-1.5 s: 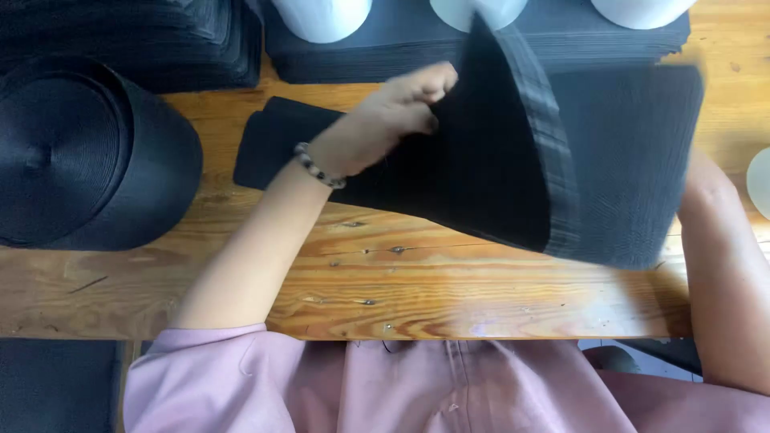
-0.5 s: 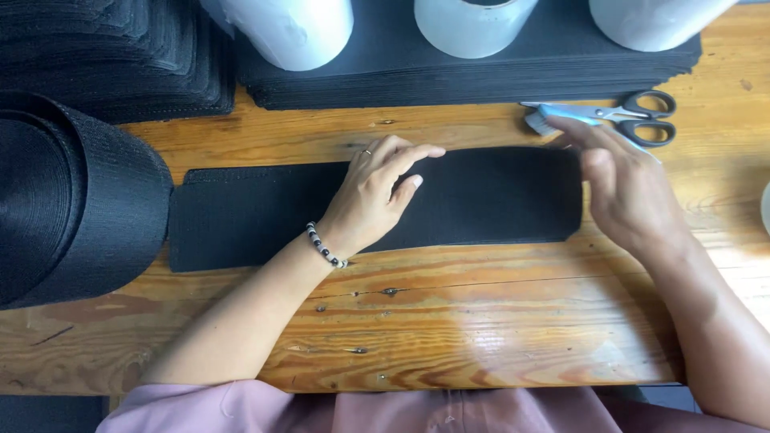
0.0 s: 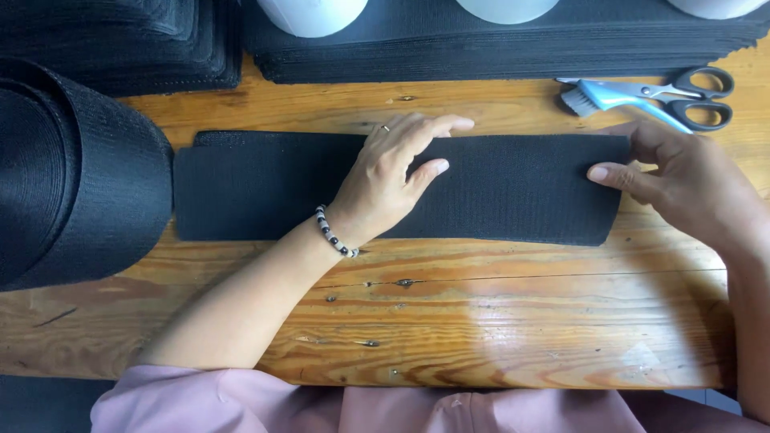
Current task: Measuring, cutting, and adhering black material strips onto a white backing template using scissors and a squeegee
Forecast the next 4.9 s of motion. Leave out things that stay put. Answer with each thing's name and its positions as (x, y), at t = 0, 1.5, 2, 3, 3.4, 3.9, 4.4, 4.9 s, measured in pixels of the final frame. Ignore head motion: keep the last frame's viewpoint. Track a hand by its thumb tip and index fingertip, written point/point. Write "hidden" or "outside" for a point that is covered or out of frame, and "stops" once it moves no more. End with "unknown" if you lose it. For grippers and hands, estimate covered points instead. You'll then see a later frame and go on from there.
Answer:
black fabric strip: (427, 198) (404, 220) (372, 209) (351, 226) (347, 222) (359, 221) (370, 216) (390, 201)
white printed backing template: hidden (506, 278) (551, 242) (544, 227) (548, 243) (547, 269) (491, 289) (326, 253)
light blue brush: (614, 100) (614, 100) (614, 100) (701, 311) (669, 126) (697, 410) (669, 78) (678, 77)
left hand: (451, 163)/(465, 128) (361, 256)/(396, 234) (467, 249)/(490, 205) (462, 250)/(478, 199) (463, 247)/(484, 215) (466, 250)/(488, 223) (471, 278)/(498, 239) (472, 286)/(505, 251)
right hand: (597, 171)/(595, 152) (650, 251)/(613, 252) (669, 157)/(661, 145) (762, 205)/(730, 174) (709, 157)/(704, 142) (730, 160)/(723, 140) (712, 94)/(706, 66) (588, 256)/(548, 193)

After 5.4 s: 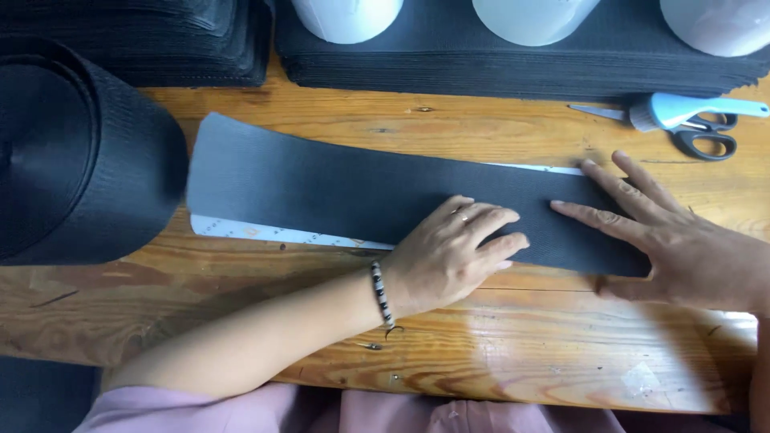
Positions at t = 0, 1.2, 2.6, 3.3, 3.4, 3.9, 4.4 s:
black fabric strip: (409, 202) (443, 192) (413, 196) (398, 201) (393, 200) (375, 192) (528, 210)
left hand: (513, 253)/(521, 241) (306, 151)/(271, 144) (525, 254)/(560, 207) (520, 245)/(543, 172) (510, 230)/(532, 160) (500, 197)/(496, 123) (494, 210)/(476, 169)
right hand: (600, 286)/(558, 202) (615, 180)/(642, 179) (620, 192)/(639, 206) (588, 199)/(609, 143) (591, 190)/(618, 145) (613, 151)/(636, 139) outside

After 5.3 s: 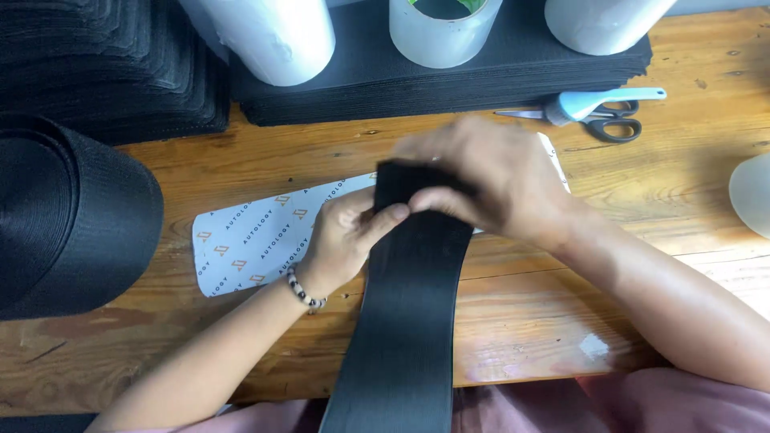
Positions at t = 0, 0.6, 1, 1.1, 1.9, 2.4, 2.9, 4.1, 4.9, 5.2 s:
black fabric strip: (403, 319) (394, 286) (399, 287) (398, 290) (401, 295) (397, 291) (405, 290) (387, 289) stops
black-handled scissors: (584, 119) (584, 119) (584, 119) (576, 129) (576, 141) (478, 149) (493, 139) (476, 215) (463, 215) (462, 215)
left hand: (403, 213)/(384, 227) (374, 201)/(381, 174) (378, 203)/(389, 183) (378, 203)/(390, 184) (381, 207)/(382, 206) (378, 209)/(386, 194) (391, 220)/(397, 201) (379, 210)/(390, 188) (376, 206)/(386, 192) (377, 207)/(384, 194)
right hand: (417, 198)/(411, 146) (598, 112)/(589, 112) (594, 150)/(607, 119) (592, 152)/(600, 130) (606, 164)/(613, 148) (487, 198)/(487, 177) (444, 199)/(454, 201) (459, 270)/(468, 244) (449, 265)/(468, 239) (447, 265)/(465, 242)

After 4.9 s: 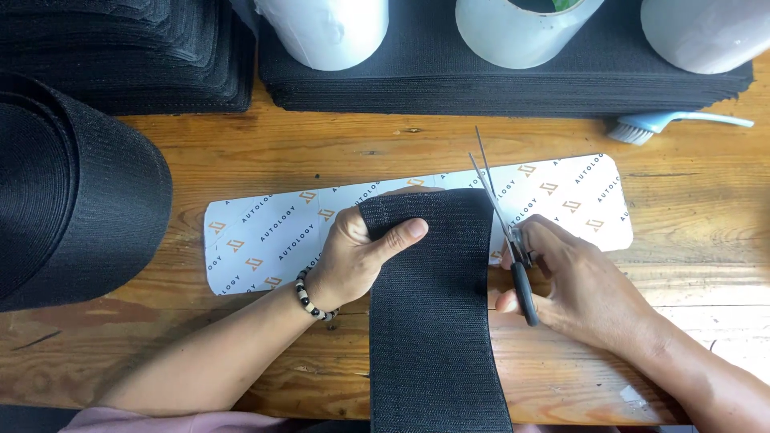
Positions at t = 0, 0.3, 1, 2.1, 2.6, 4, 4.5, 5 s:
right hand: (495, 300)/(515, 268) (495, 302)/(512, 272) (499, 291)/(517, 269) (493, 294)/(515, 266) (492, 294)/(519, 263) (489, 294)/(523, 261) (494, 298)/(534, 263) (491, 294)/(533, 260)

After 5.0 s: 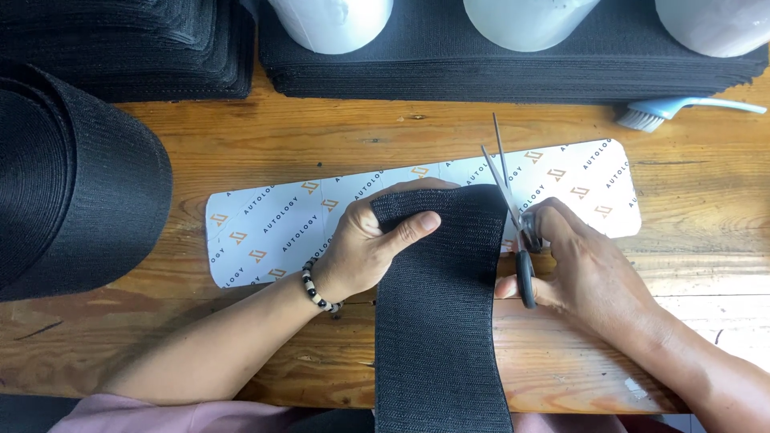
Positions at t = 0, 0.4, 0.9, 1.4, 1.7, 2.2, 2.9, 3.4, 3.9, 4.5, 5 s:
black fabric strip: (436, 320) (436, 321) (438, 325) (451, 321) (449, 332) (504, 376) (504, 381) (486, 362) (491, 341) (469, 325) (466, 324)
black-handled scissors: (516, 220) (527, 212) (589, 151) (566, 164) (591, 155) (632, 156) (604, 161) (599, 161) (569, 177) (521, 218) (511, 224)
left hand: (436, 218)/(450, 191) (438, 220)/(452, 191) (438, 224)/(450, 194) (436, 213)/(437, 175) (458, 225)/(466, 202) (551, 246)/(561, 270) (559, 279)/(502, 145) (472, 236)/(470, 234) (455, 241)/(468, 221) (428, 218)/(445, 193) (427, 220)/(447, 194)
right hand: (496, 285)/(539, 250) (508, 271)/(535, 249) (540, 216)/(548, 222) (516, 223)/(525, 225) (519, 215)/(522, 212) (545, 225)/(532, 205) (552, 200)/(573, 198) (527, 234)/(543, 229) (512, 235)/(532, 234) (515, 285)/(539, 254) (514, 298)/(548, 262)

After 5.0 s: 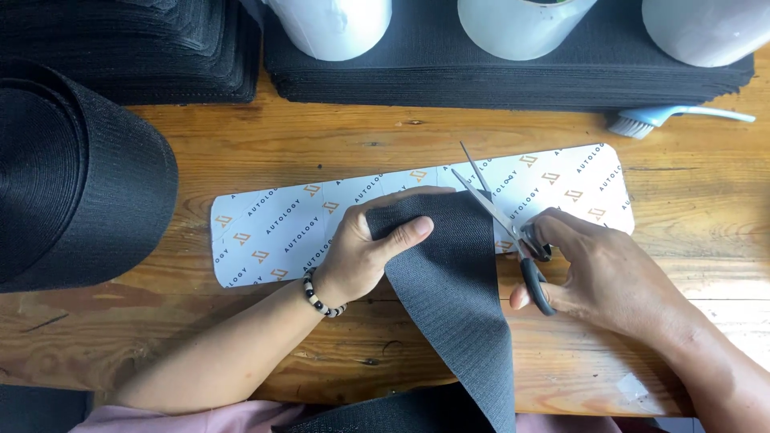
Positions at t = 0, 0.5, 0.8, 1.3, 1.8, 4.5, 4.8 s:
black fabric strip: (467, 325) (466, 325) (466, 326) (466, 328) (466, 329) (354, 234) (367, 228)
black-handled scissors: (510, 229) (512, 228) (512, 228) (511, 228) (510, 228) (676, 200) (676, 200)
left hand: (430, 224)/(449, 199) (433, 227)/(450, 202) (432, 228)/(449, 202) (431, 227)/(448, 202) (431, 226)/(448, 202) (271, 75)/(298, 69) (282, 76)/(321, 70)
right hand: (513, 301)/(546, 265) (510, 299)/(551, 267) (510, 300)/(553, 268) (512, 298)/(550, 266) (512, 297)/(552, 269) (717, 127)/(726, 96) (719, 106)/(728, 107)

